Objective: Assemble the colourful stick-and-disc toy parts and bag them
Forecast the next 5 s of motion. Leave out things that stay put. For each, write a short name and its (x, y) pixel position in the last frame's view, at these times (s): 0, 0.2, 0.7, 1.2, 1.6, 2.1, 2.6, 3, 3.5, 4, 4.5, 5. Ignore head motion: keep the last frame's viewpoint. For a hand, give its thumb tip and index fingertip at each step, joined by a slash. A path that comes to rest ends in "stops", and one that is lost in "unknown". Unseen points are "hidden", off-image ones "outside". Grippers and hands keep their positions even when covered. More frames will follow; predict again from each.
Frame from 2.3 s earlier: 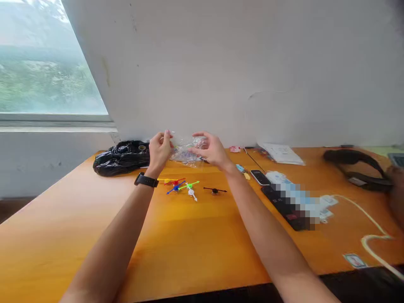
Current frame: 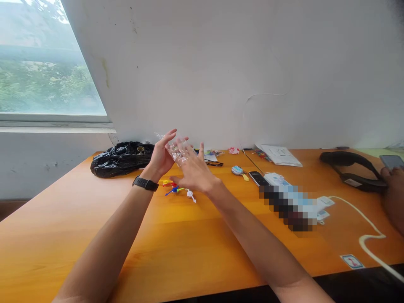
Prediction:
clear plastic bag: (175, 149) (173, 152) (165, 149) (139, 145) (146, 146) (146, 145) (147, 146) (149, 147) (151, 150) (154, 152) (155, 153) (168, 154)
red stick-and-disc toy part: (174, 184) (174, 184) (174, 184) (174, 184) (178, 188) (173, 186) (173, 184) (177, 183) (182, 171) (180, 185) (188, 170) (183, 146)
yellow stick-and-disc toy part: (165, 183) (165, 183) (165, 183) (165, 183) (177, 176) (178, 176) hidden hidden hidden hidden hidden hidden
bunch of blue, green and white toy parts: (183, 192) (183, 192) (183, 192) hidden hidden hidden hidden hidden (193, 195) stops
left hand: (177, 134)/(178, 129) (171, 132)/(174, 128) (161, 129)/(166, 131) (125, 127)/(131, 134) (133, 128)/(140, 134) (136, 128)/(143, 134) (137, 128)/(143, 134) (140, 129)/(146, 135) (140, 132)/(147, 138) (143, 135)/(150, 141) (143, 137)/(150, 142) (155, 144)/(161, 147)
right hand: (171, 177)/(165, 147) (168, 177)/(162, 146) (168, 175)/(158, 148) (170, 192)/(169, 183) (178, 194)/(175, 189) (179, 194)/(176, 193) (171, 190)/(173, 189) (177, 187)/(177, 188) (178, 176)/(178, 179) (183, 186)/(185, 184) (188, 167)/(190, 168) (185, 144)/(184, 147)

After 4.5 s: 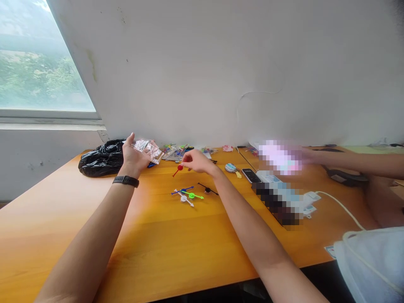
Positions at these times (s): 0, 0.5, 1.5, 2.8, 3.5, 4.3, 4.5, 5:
clear plastic bag: (147, 151) (160, 151) (148, 149) (166, 154) (165, 155) (171, 153) (177, 151) (189, 170)
red stick-and-disc toy part: (180, 167) (173, 144) hidden hidden hidden hidden hidden hidden
bunch of blue, green and white toy parts: (187, 195) (187, 195) (187, 195) (183, 146) (172, 156) (172, 153) (177, 154) (189, 175)
left hand: (134, 134)/(142, 139) (147, 141)/(153, 144) (145, 143)/(149, 141) (157, 150)/(162, 149) (159, 147)/(163, 147) (154, 141)/(162, 144) (162, 143)/(163, 146) (185, 164)/(188, 151)
right hand: (181, 165)/(183, 166) (176, 141)/(176, 145) (179, 146)/(177, 150) (185, 137)/(185, 134) (172, 156)/(170, 155) (191, 150)/(181, 149) (191, 146)/(181, 144) (194, 156)/(180, 152)

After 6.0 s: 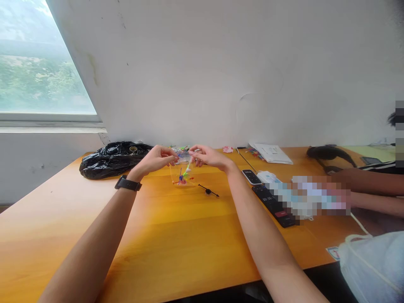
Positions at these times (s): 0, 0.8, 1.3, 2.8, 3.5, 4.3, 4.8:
bunch of blue, green and white toy parts: (184, 175) (178, 172) (174, 173) hidden hidden hidden hidden
black stick-and-disc toy part: (208, 191) (186, 141) hidden (178, 176) (174, 170) (178, 168) (174, 179)
left hand: (180, 159)/(179, 163) (173, 157)/(176, 157) (167, 159)/(177, 156) (177, 153)/(177, 142) (180, 163)/(178, 164) (177, 171)/(179, 148) (179, 167)/(175, 166)
right hand: (189, 155)/(189, 155) (193, 135)/(193, 136) (195, 148)/(195, 150) (187, 154)/(189, 155) (188, 159)/(189, 158) (186, 158)/(187, 159) (186, 167)/(188, 165)

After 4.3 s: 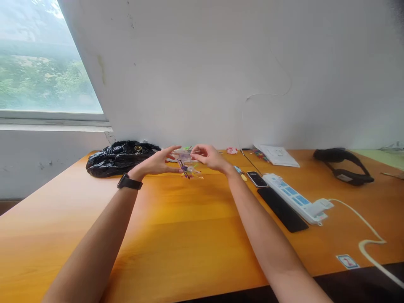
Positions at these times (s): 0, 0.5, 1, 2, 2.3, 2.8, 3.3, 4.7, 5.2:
clear plastic bag: (187, 167) (185, 175) (187, 170) (187, 162) (190, 163) (189, 159) (189, 167) (191, 168) (189, 164)
black stick-and-disc toy part: (184, 168) (181, 179) (182, 176) hidden hidden hidden hidden hidden hidden
left hand: (183, 171)/(185, 148) (185, 167)/(180, 166) (182, 154)/(178, 157) (180, 143)/(177, 149) (179, 151)/(180, 148) (183, 149)/(180, 143) (181, 151)/(181, 147) (184, 154)/(183, 153) (187, 152)/(185, 148)
right hand: (192, 158)/(192, 159) (191, 167)/(193, 165) (197, 155)/(194, 154) (198, 141)/(196, 147) (202, 146)/(198, 144) (196, 145)/(197, 140) (198, 149)/(198, 148) (199, 152)/(194, 149) (195, 151)/(193, 152)

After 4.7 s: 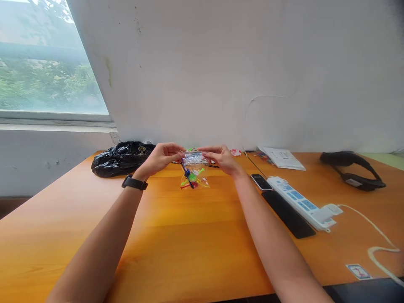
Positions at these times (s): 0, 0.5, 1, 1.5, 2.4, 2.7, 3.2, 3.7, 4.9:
clear plastic bag: (194, 170) (192, 166) (190, 171) (190, 179) (192, 185) (199, 191) (177, 152) (177, 152) hidden
left hand: (188, 155)/(186, 154) (190, 154)/(188, 150) (193, 160)/(192, 161) (188, 167)/(181, 170) (186, 173)/(181, 179) (175, 166)/(169, 177) (172, 168)/(169, 174) (171, 165)/(171, 157) (183, 184)/(185, 178)
right hand: (203, 153)/(198, 151) (199, 153)/(197, 153) (191, 156)/(196, 164) (195, 166)/(196, 167) (195, 168)/(198, 169) (193, 171)/(193, 171) (198, 167)/(198, 170) (191, 174)/(193, 177) (188, 165)/(182, 163)

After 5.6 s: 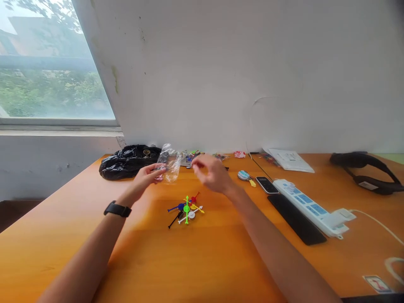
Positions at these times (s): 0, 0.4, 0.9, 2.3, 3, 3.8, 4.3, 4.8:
clear plastic bag: (169, 163) (146, 179) stops
red stick-and-disc toy part: (194, 199) (198, 195) (177, 180) (176, 190) (172, 192) (174, 192) (182, 192) (181, 193)
green stick-and-disc toy part: (187, 209) (187, 209) (187, 209) (174, 181) (168, 185) (181, 187) (173, 198) (182, 188)
blue stick-and-disc toy part: (181, 206) (181, 206) (181, 206) (181, 206) (181, 206) (184, 195) (177, 181) (174, 197)
left hand: (166, 172)/(167, 170) (154, 180)/(154, 175) (177, 186)/(180, 183) (176, 187)/(175, 181) (173, 186)/(170, 185) (173, 190)/(173, 189) (177, 190)/(177, 182) (177, 200)/(176, 197)
right hand: (198, 168)/(194, 171) (199, 197)/(198, 199) (172, 187)/(176, 183) (174, 185)/(174, 182) (181, 185)/(182, 184) (188, 198)/(186, 196) (179, 187)/(179, 184) (186, 192)/(185, 190)

